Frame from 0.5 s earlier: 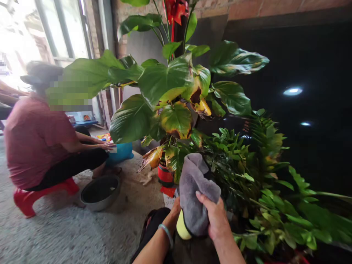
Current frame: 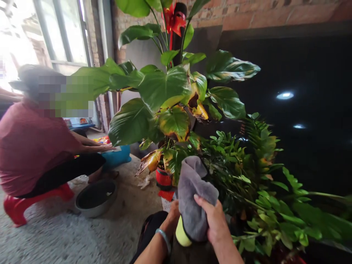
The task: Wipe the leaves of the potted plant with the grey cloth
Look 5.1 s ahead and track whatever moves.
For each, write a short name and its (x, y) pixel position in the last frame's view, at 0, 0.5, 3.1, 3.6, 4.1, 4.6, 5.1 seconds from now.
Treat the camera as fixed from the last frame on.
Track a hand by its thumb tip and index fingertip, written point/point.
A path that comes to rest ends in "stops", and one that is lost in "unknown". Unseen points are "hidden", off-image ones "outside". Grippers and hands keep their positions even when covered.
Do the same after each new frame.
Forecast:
grey cloth with yellow underside: (194, 198) (220, 211) (194, 197) (203, 194) (224, 195) (231, 196) (228, 193)
right hand: (195, 197)/(198, 193) (224, 204)/(217, 201) (193, 191)/(195, 187) (205, 195)/(207, 191) (223, 201)/(224, 197) (232, 201)/(234, 198) (228, 202)/(231, 197)

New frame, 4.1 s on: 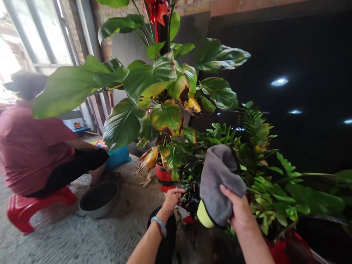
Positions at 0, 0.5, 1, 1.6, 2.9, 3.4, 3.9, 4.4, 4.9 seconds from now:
grey cloth with yellow underside: (219, 184) (227, 185) (224, 182) (206, 232) (182, 177) (195, 191) (196, 191) (200, 205) (197, 198)
right hand: (219, 190)/(220, 186) (227, 189)/(229, 186) (223, 191)/(226, 186) (209, 214)/(212, 212) (182, 186)/(186, 176) (194, 197)/(198, 190) (196, 199)/(200, 192) (200, 207)/(202, 200) (198, 201)/(200, 194)

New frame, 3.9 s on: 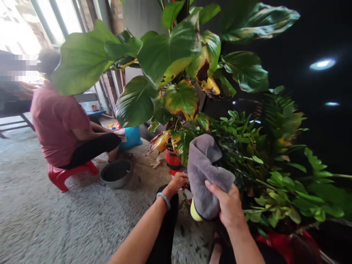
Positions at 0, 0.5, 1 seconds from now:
grey cloth with yellow underside: (207, 176) (208, 189) (207, 182)
right hand: (207, 183)/(210, 178) (209, 190)/(211, 185) (208, 185)/(210, 179)

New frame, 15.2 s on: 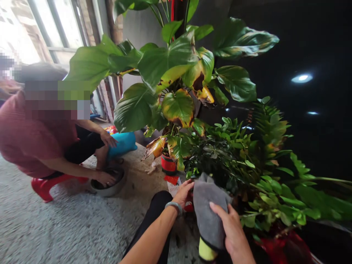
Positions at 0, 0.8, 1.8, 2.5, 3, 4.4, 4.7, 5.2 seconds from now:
grey cloth with yellow underside: (210, 214) (242, 210) (197, 216) (189, 210) (184, 207) (183, 171) (182, 199) (185, 202)
left hand: (198, 183)/(197, 181) (201, 185)/(198, 189) (192, 232)/(198, 211) (193, 222)/(193, 206) (185, 220)/(188, 206) (186, 170)/(187, 171) (178, 198)/(184, 189) (185, 194)/(185, 189)
right hand: (211, 202)/(214, 199) (241, 204)/(245, 203) (209, 220)/(206, 206) (200, 216)/(192, 209) (191, 211)/(189, 209) (222, 191)/(217, 193) (219, 192)/(216, 195) (216, 192)/(215, 196)

